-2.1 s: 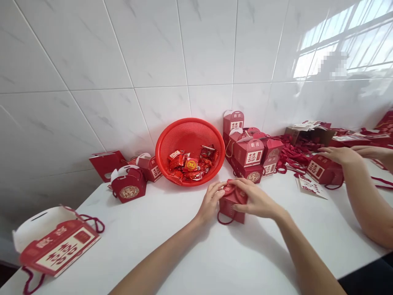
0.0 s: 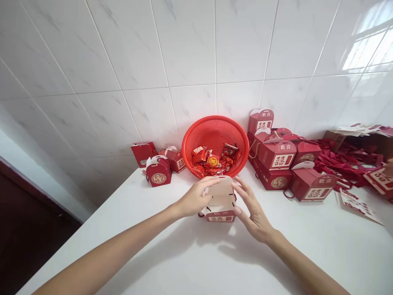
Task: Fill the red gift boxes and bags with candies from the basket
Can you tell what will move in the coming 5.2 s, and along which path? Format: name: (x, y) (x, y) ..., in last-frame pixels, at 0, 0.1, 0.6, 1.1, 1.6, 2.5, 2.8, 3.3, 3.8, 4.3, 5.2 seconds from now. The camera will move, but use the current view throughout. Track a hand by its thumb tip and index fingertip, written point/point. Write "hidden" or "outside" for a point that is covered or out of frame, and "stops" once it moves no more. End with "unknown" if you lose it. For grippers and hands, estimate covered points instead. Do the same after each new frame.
red gift box with cord handles and white lining: (219, 202) (222, 203) (227, 202) (225, 199) (225, 199) (225, 199) (225, 199) (227, 200) (232, 200) (231, 203) (228, 204)
left hand: (209, 195)/(224, 180) (214, 193)/(226, 179) (212, 185)/(215, 182) (220, 159)/(225, 156) (229, 158)/(231, 154) (225, 175)/(229, 168) (225, 160)/(228, 161) (239, 160)/(239, 149) (229, 150)/(232, 138) (223, 185)/(232, 177) (222, 210)/(229, 200)
right hand: (234, 206)/(230, 185) (236, 204)/(228, 190) (241, 194)/(241, 183) (254, 185)/(252, 175) (248, 189)/(248, 178) (249, 188)/(248, 179) (237, 207)/(232, 189) (237, 207)/(235, 194) (245, 195)/(240, 190) (245, 192)/(244, 182) (239, 206)/(234, 194)

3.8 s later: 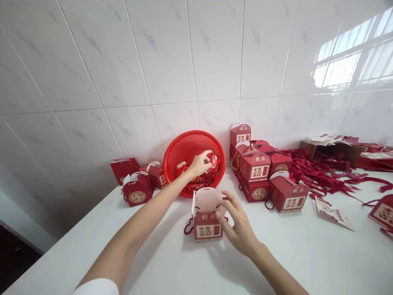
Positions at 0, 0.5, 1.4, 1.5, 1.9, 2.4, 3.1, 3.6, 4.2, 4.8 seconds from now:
red gift box with cord handles and white lining: (208, 218) (207, 221) (203, 222) (203, 223) (199, 229) (201, 231) (200, 226) (197, 234) (218, 224) (210, 207)
left hand: (209, 164)/(212, 152) (197, 203)/(207, 193) (194, 231)/(203, 218) (195, 232)/(203, 223) (195, 225)/(197, 200) (195, 227)/(198, 218) (194, 222)/(195, 212) (193, 225)/(192, 218) (197, 228)/(199, 218) (199, 217)/(205, 223)
right hand: (219, 211)/(216, 207) (219, 209)/(219, 198) (212, 225)/(208, 211) (211, 229)/(207, 213) (213, 220)/(212, 205) (214, 213)/(214, 210) (211, 221)/(211, 211) (204, 262)/(203, 215) (220, 213)/(225, 193) (198, 190)/(208, 183)

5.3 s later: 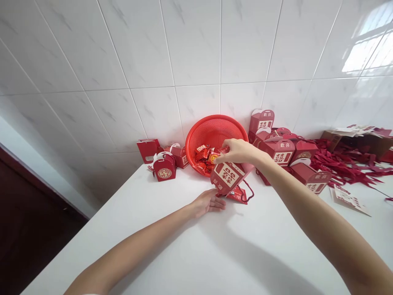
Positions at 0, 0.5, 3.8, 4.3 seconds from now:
red gift box with cord handles and white lining: (230, 175) (245, 181) (122, 182) (122, 182)
left hand: (222, 187)/(224, 195) (225, 183)/(225, 176) (166, 144)/(157, 143) (163, 153)/(164, 152)
right hand: (216, 161)/(224, 153) (259, 169)/(246, 172) (226, 217)/(220, 209) (225, 217)/(219, 209)

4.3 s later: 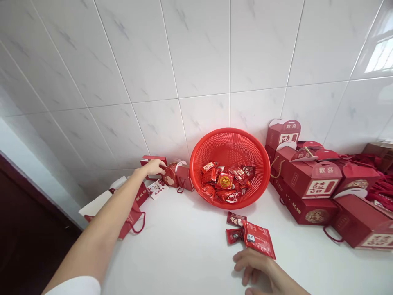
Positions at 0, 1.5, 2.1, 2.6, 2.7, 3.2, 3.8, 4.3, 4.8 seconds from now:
red gift bag with window: (154, 165) (228, 269) outside outside outside outside outside outside outside
dark red wrapped candy: (236, 219) (236, 219) (236, 219) hidden hidden hidden (237, 230) hidden hidden
left hand: (164, 173)/(167, 172) (217, 229)/(226, 212) (215, 225)/(211, 228) (228, 241)/(213, 249) (231, 238)/(218, 245) (236, 235)/(220, 243) (221, 245)/(225, 236) (217, 243)/(222, 236) (217, 240)/(221, 237)
right hand: (248, 294)/(237, 273) (243, 256)/(239, 220) (243, 249)/(242, 220) (244, 233)/(239, 228) (243, 234)/(239, 225) (244, 233)/(238, 236) (243, 239)/(236, 223) (234, 240)/(228, 219) (255, 244)/(249, 239)

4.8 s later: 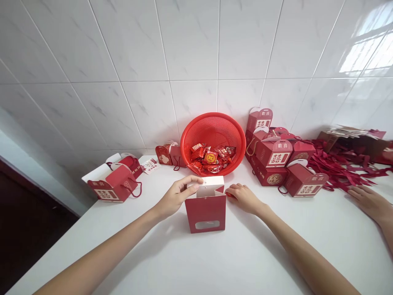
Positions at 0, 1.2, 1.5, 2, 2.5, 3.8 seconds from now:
red gift bag with window: (206, 209) (206, 208) (197, 194) (198, 195) (198, 198) (198, 199)
flat red snack packet: (245, 198) (245, 198) (245, 198) (225, 187) (193, 169) hidden
left hand: (200, 183)/(203, 185) (200, 179)/(204, 179) (191, 172)/(194, 171) (193, 172)/(196, 172) stops
right hand: (229, 197)/(225, 196) (208, 175)/(207, 171) (232, 181)/(231, 172) (238, 188)/(236, 190) (201, 155)/(198, 157) (205, 187)/(205, 161)

